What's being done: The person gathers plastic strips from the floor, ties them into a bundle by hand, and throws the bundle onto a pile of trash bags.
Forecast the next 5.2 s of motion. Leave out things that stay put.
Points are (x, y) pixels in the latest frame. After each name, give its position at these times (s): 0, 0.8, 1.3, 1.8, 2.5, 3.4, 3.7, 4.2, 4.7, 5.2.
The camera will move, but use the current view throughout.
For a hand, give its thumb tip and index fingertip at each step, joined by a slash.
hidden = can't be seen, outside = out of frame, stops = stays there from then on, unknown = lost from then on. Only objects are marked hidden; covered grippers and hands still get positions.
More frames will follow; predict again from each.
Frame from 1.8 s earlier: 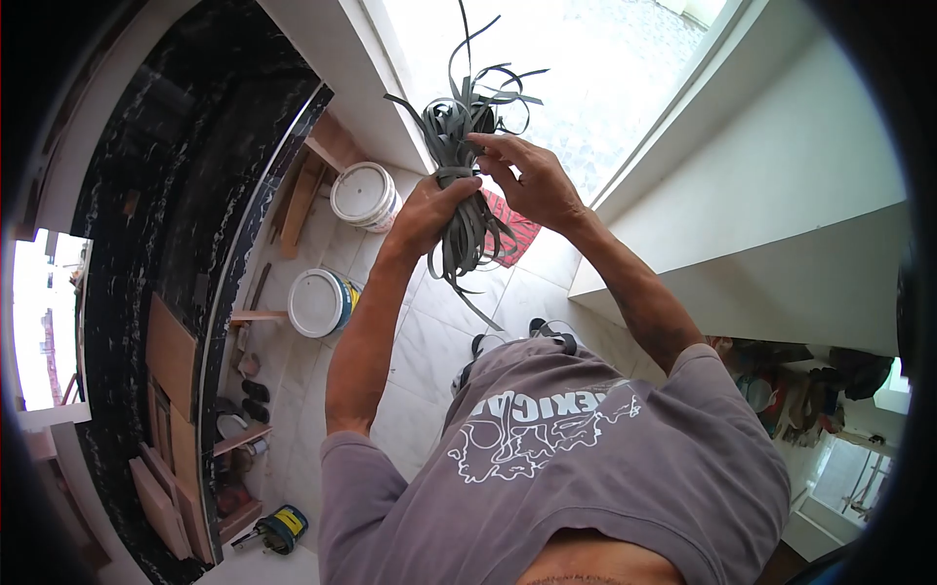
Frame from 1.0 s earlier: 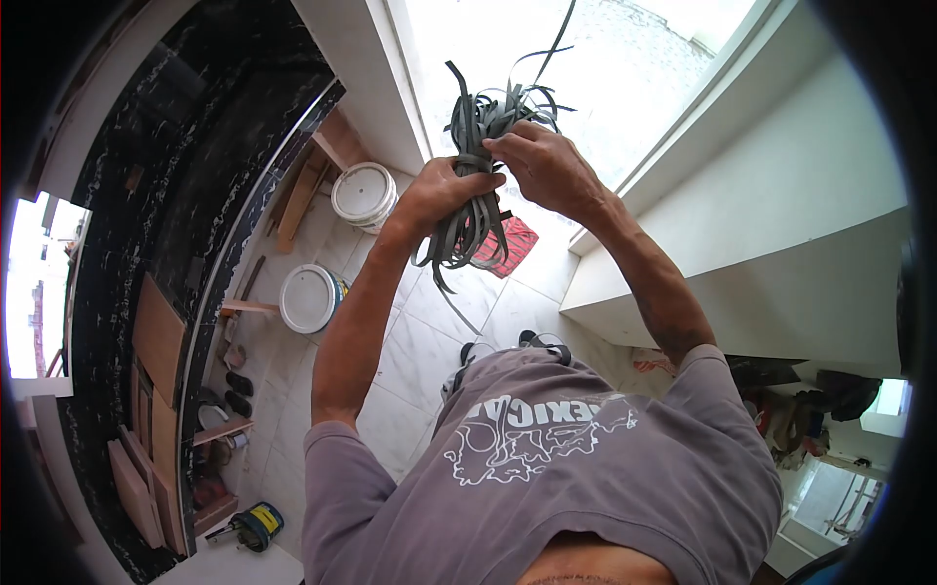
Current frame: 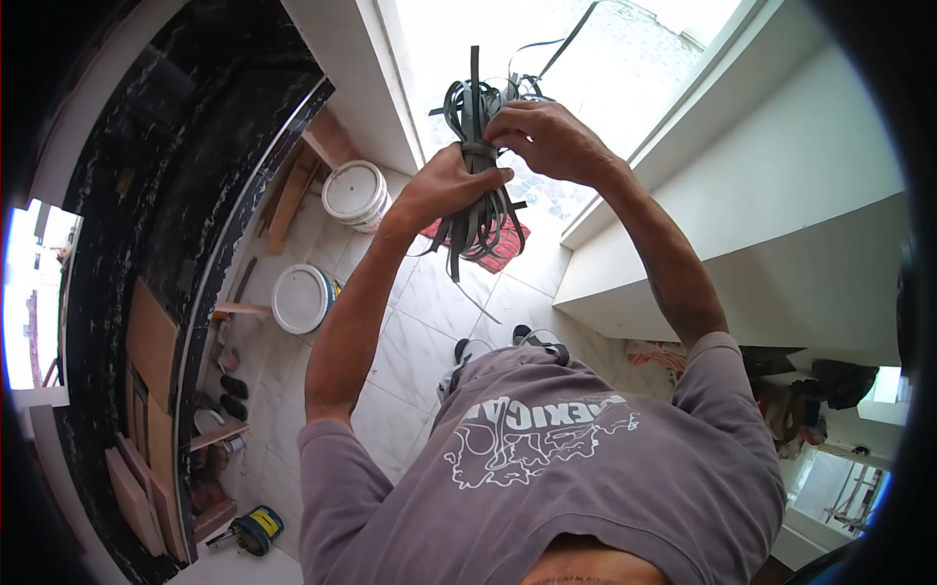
bundle of gray plastic strips: (477, 152) (475, 152) (473, 161) (460, 170) (444, 172) (425, 154) (427, 102) (463, 41) (500, 19) outside
left hand: (510, 179)/(491, 177) (488, 177)/(487, 172) (484, 184)/(483, 179) (470, 191)/(468, 191) (451, 192)/(453, 192) (421, 163)/(433, 168) (429, 105)/(437, 113) (465, 45)/(471, 55) (504, 23)/(505, 29) outside
right hand: (498, 140)/(493, 135) (502, 141)/(495, 137) (503, 153)/(496, 148) (486, 165)/(480, 160) (472, 171)/(469, 164) (451, 143)/(448, 144) (449, 96)/(447, 97) (489, 38)/(487, 41) (513, 27)/(511, 22) outside

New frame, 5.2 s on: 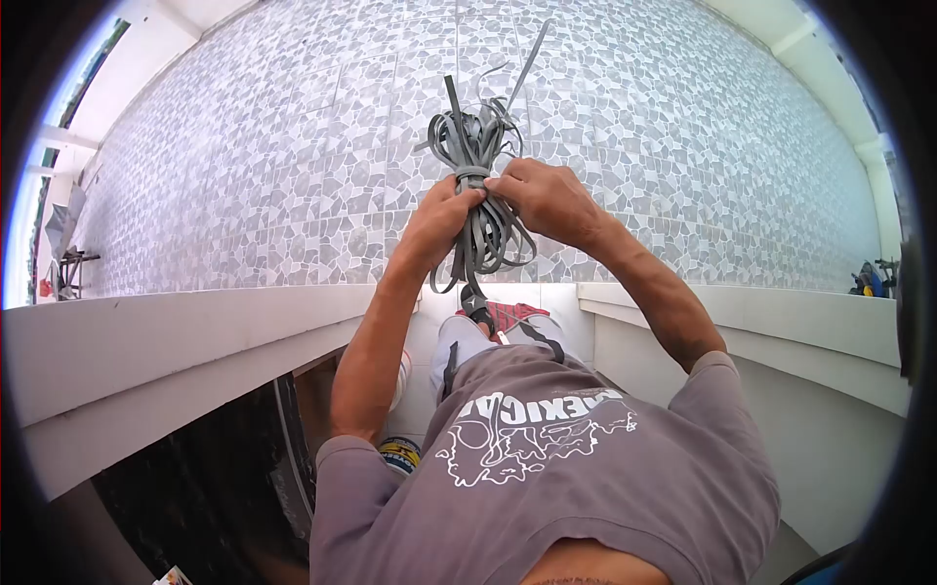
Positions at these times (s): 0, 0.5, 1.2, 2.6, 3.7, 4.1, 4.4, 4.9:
bundle of gray plastic strips: (471, 175) (467, 143) (480, 113) (213, 64) (115, 206) (91, 269) (84, 300) (80, 322)
left hand: (486, 199)/(495, 194) (477, 158)/(478, 153) (490, 128)/(492, 125) (217, 63)/(215, 64) (115, 205)/(116, 206) (92, 265)/(92, 271) (85, 296)/(86, 301) (81, 318)/(81, 325)
right hand: (511, 205)/(506, 196) (489, 157)/(493, 152) (500, 124)/(499, 118) (218, 61)/(226, 60) (116, 202)/(120, 201) (90, 265)/(94, 263) (83, 297)/(86, 295) (80, 323)/(83, 319)

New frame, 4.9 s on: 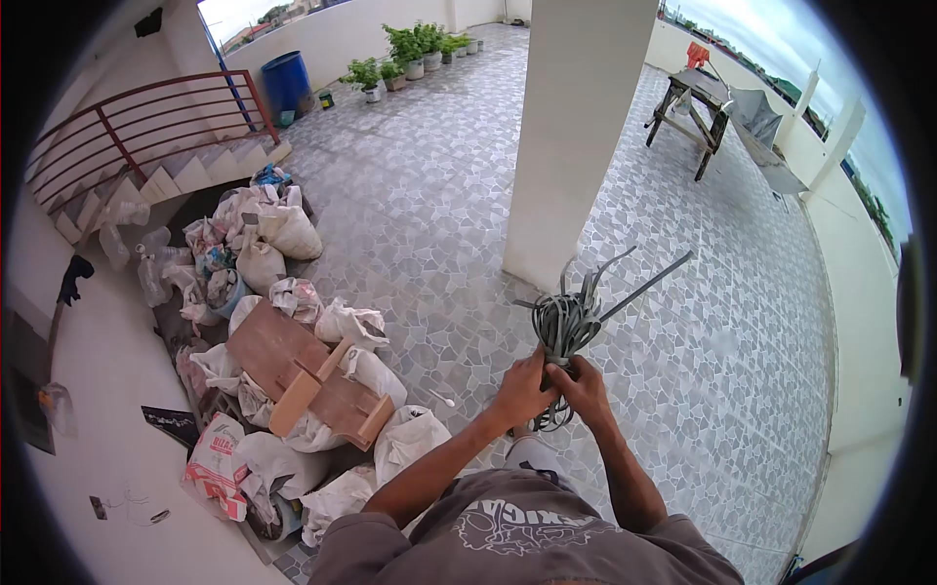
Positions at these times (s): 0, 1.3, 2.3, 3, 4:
bundle of gray plastic strips: (558, 355) (404, 95) (341, 76) (290, 122) (215, 236)
left hand: (560, 383)/(550, 346) (398, 97)/(397, 97) (332, 74)/(331, 77) (329, 138)/(331, 141) (294, 119)/(295, 127)
right hand: (552, 368)/(560, 368) (408, 102)/(413, 97) (343, 77)/(346, 77) (286, 122)/(289, 124) (290, 126)/(301, 131)

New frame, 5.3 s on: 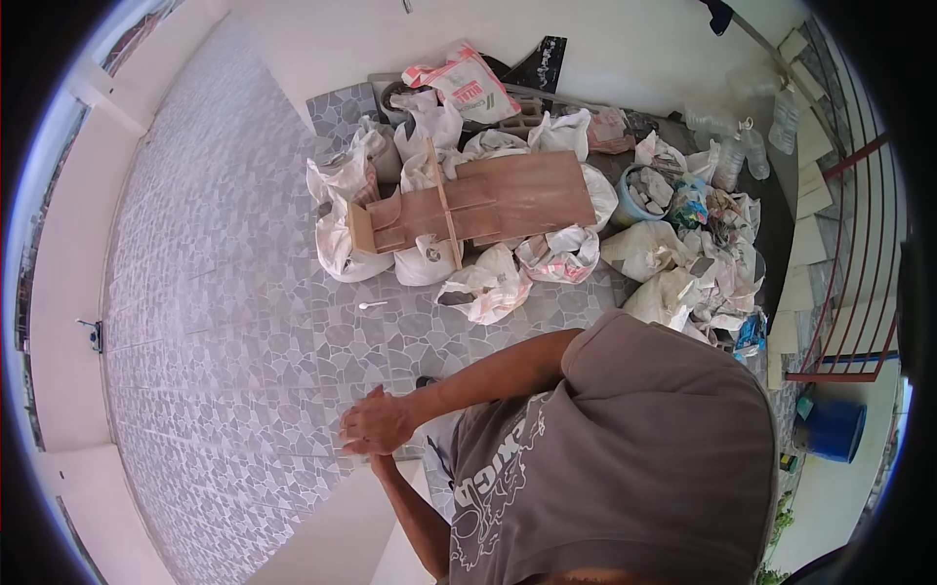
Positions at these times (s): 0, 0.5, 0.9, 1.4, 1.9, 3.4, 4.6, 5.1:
left hand: (390, 413)/(387, 405) (225, 276)/(204, 248) (131, 260)/(133, 244) (118, 199)/(124, 192) (138, 148)/(148, 141) (168, 70)/(174, 71) (199, 14)/(202, 15) (242, 5)/(244, 5)
right hand: (352, 454)/(349, 442) (281, 240)/(273, 264) (134, 281)/(135, 283) (119, 187)/(118, 202) (138, 151)/(136, 165) (185, 75)/(190, 78) (235, 29)/(237, 32) (249, 17)/(251, 18)

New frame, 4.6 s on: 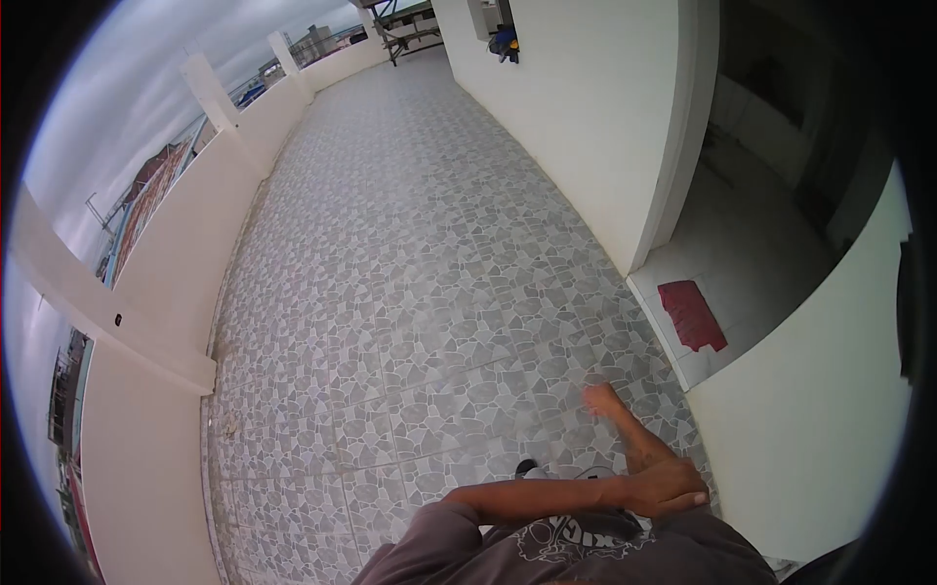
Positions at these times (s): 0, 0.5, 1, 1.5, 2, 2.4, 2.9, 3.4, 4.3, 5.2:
left hand: (693, 495)/(696, 494) (648, 330)/(645, 327) (764, 261)/(761, 281) (734, 232)/(734, 238) (742, 233)/(741, 237) (745, 200)/(743, 206) (775, 189)/(776, 194) (782, 151)/(782, 156) (750, 137)/(749, 142) (761, 124)/(760, 128)
right hand: (583, 388)/(585, 394) (590, 333)/(589, 333) (652, 290)/(654, 291) (703, 246)/(705, 252) (725, 166)/(717, 182) (745, 124)/(739, 128) (771, 155)/(768, 161) (794, 202)/(790, 204) (798, 155)/(796, 157) (795, 162)/(795, 162)

